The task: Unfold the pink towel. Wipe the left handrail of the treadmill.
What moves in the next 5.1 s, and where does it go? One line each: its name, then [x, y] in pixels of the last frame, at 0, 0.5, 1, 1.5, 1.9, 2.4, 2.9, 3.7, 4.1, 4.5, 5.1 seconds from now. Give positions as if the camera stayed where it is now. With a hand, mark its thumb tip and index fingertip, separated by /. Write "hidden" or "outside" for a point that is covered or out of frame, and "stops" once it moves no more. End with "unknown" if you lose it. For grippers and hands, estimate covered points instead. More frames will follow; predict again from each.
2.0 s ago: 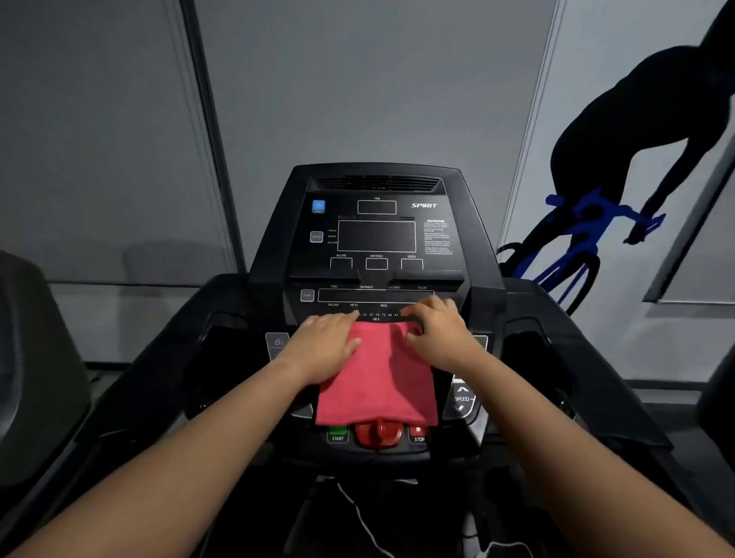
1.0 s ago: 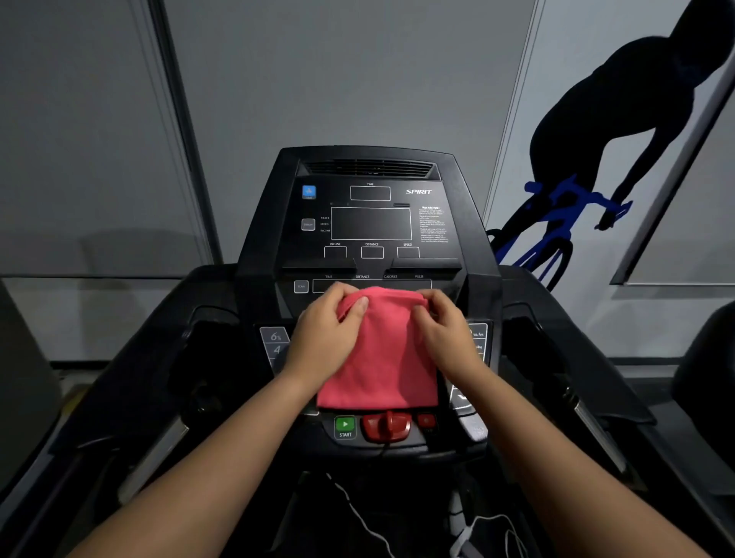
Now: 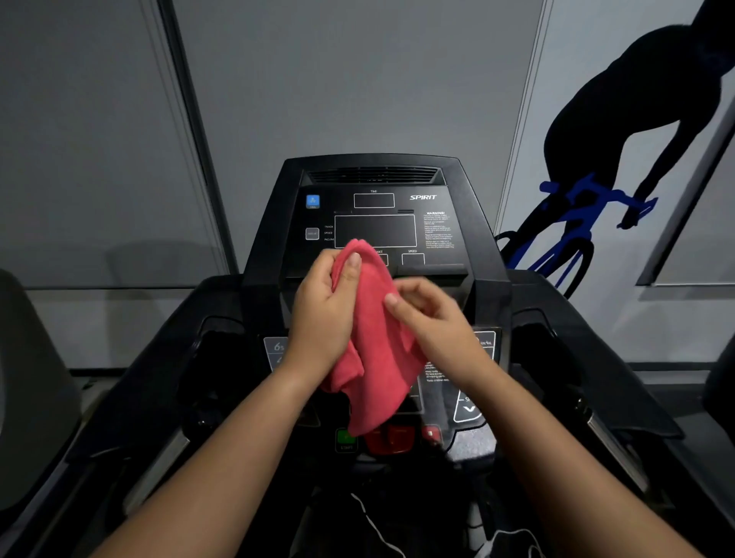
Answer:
pink towel: [374, 336] [364, 331] [376, 348] [380, 397] [335, 419] outside outside outside outside outside outside
left hand: [355, 253]/[366, 267] [313, 282]/[310, 275] [356, 289]/[363, 299] [356, 323]/[363, 318] [290, 365]/[298, 370] [142, 526]/[138, 543] outside outside outside outside outside
right hand: [378, 298]/[380, 295] [391, 277]/[366, 278] [379, 300]/[360, 294] [354, 363]/[349, 362] [309, 393]/[309, 366] [163, 533]/[172, 499] outside outside outside outside outside

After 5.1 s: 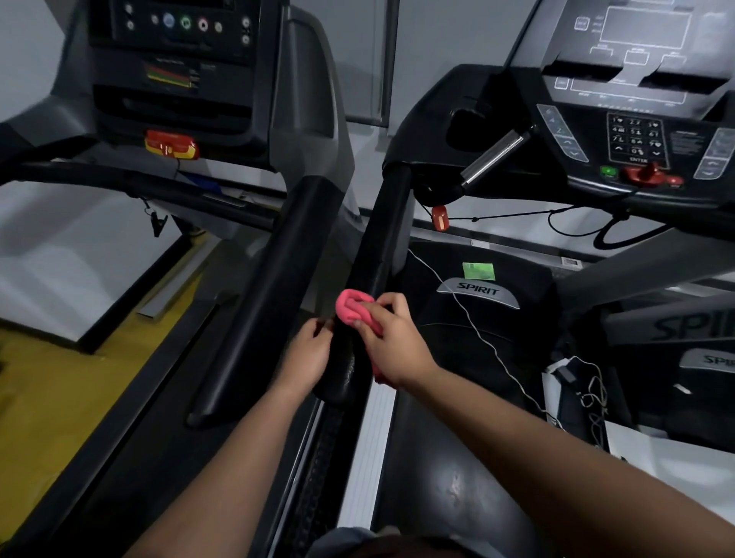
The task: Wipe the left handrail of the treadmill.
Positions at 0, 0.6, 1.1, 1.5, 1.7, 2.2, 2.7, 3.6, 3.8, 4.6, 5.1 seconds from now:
pink towel: [357, 312] [343, 322] [341, 335] [334, 370] [350, 329] [321, 343] [366, 331] [351, 417] [346, 428] [355, 417] [335, 361]
left hand: [330, 320]/[336, 320] [329, 340]/[350, 337] [336, 344]/[349, 341] [331, 333]/[346, 356] [328, 338]/[345, 343] [307, 332]/[340, 342] [336, 316]/[336, 323] [345, 312]/[336, 323] [346, 311]/[340, 324] [345, 311]/[339, 323] [308, 323]/[309, 311]
right hand: [355, 317]/[351, 296] [343, 324]/[344, 300] [346, 339]/[338, 319] [335, 386]/[325, 351] [345, 338]/[342, 310] [312, 355]/[323, 357] [362, 338]/[372, 318] [365, 325]/[365, 336] [375, 330]/[347, 350] [372, 334]/[354, 346] [333, 328]/[335, 309]

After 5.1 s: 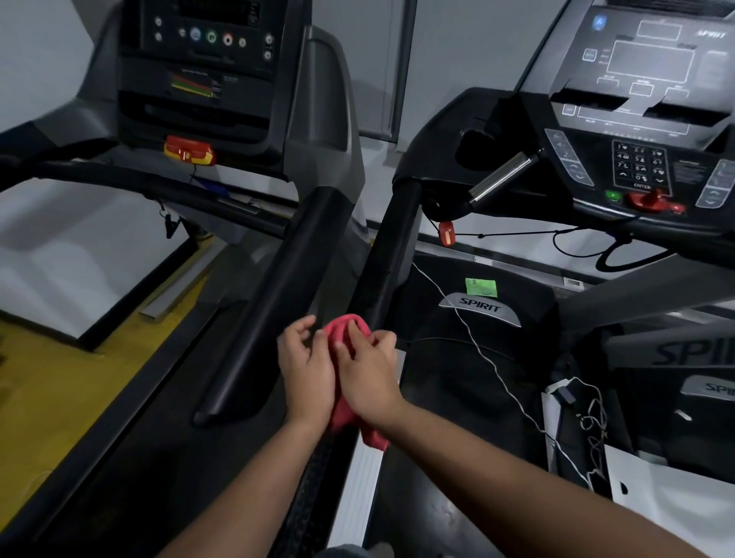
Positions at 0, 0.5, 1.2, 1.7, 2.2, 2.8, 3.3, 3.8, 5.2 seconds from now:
pink towel: [341, 368] [361, 396] [337, 374] [312, 405] [333, 380] [320, 399] [348, 352] [341, 365] [322, 351]
left hand: [316, 330]/[318, 318] [363, 335]/[340, 320] [369, 321]/[351, 334] [334, 364]/[355, 376] [340, 330]/[343, 360] [325, 357]/[344, 373] [352, 295]/[349, 321] [348, 313]/[331, 342] [382, 315]/[345, 298]
right hand: [341, 336]/[343, 317] [378, 355]/[369, 364] [361, 341]/[353, 370] [348, 345]/[372, 375] [347, 347]/[366, 378] [350, 348]/[360, 381] [370, 352]/[360, 370] [366, 351]/[360, 366] [379, 352]/[371, 365]

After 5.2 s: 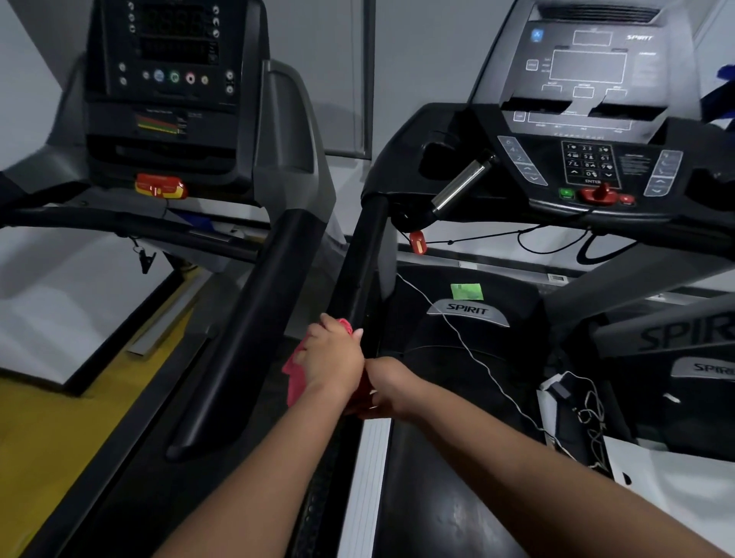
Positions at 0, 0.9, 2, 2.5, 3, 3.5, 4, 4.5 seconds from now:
pink towel: [299, 370] [341, 380] [335, 380] [347, 398] [351, 401] [353, 415] stops
left hand: [356, 329]/[319, 315] [327, 337]/[306, 355] [336, 322]/[328, 344] [316, 327]/[317, 340] stops
right hand: [354, 366]/[347, 379] [356, 352]/[343, 361] [339, 362]/[361, 336] [351, 349]/[365, 342] [359, 351]/[355, 360] [353, 355]/[337, 366] [352, 352]/[337, 369] [351, 354]/[345, 372]

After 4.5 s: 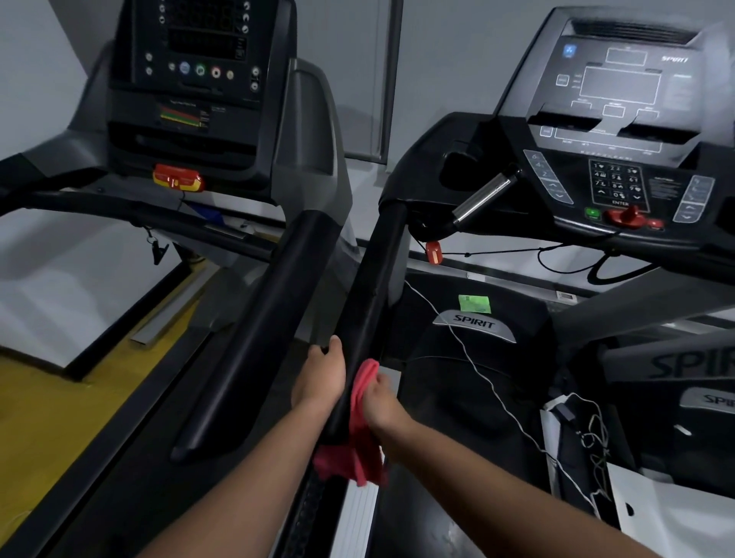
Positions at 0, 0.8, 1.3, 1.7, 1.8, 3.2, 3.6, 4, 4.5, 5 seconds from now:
pink towel: [358, 431] [362, 370] [359, 342] [357, 366] [359, 346] [360, 371] [363, 403] [366, 383] [359, 394] [363, 391]
left hand: [331, 335]/[321, 345] [331, 333]/[324, 344] [321, 341]/[325, 347] [320, 344]/[330, 351] [319, 344]/[328, 349] [321, 341]/[324, 351] [317, 346]/[322, 351] [321, 341]/[323, 352] stops
right hand: [362, 362]/[355, 380] [357, 330]/[361, 333] [353, 328]/[349, 320] [350, 346]/[345, 331] [358, 328]/[350, 314] [365, 358]/[369, 352] [357, 348]/[331, 364] [370, 335]/[353, 352] [364, 340]/[375, 348] [376, 328]/[339, 359]

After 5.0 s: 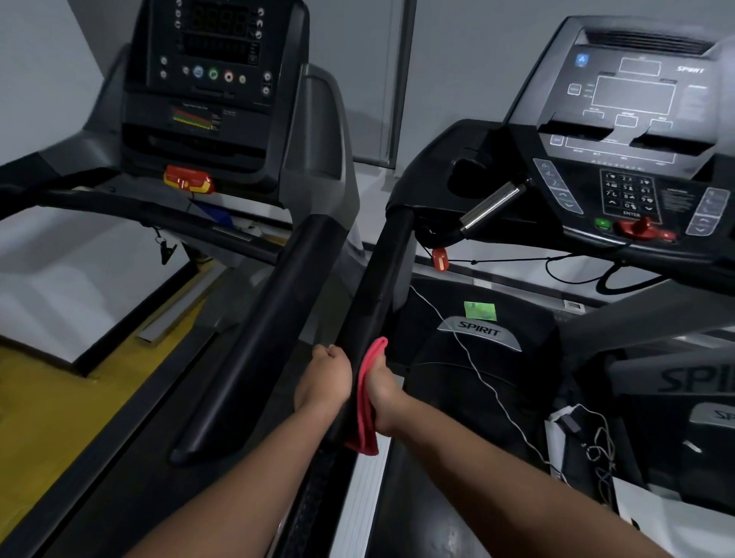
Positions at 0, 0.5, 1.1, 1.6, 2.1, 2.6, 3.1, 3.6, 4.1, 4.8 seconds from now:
pink towel: [365, 399] [357, 387] [357, 414] [361, 396] [357, 394] [356, 391] [368, 386] [364, 353] [350, 344] [354, 336]
left hand: [325, 346]/[324, 350] [328, 345]/[326, 354] [325, 342]/[327, 358] [321, 334]/[328, 350] [323, 332]/[335, 351] [314, 336]/[321, 344] [374, 348]/[355, 322] [372, 363]/[338, 333] [345, 317]/[351, 332] [343, 309]/[342, 331]
right hand: [380, 336]/[342, 366] [359, 330]/[376, 339] [348, 345]/[364, 367] [366, 333]/[332, 364] [339, 331]/[367, 347] [333, 346]/[368, 350] [380, 356]/[364, 345] [385, 382]/[369, 382] [380, 346]/[366, 355] [367, 347]/[347, 359]

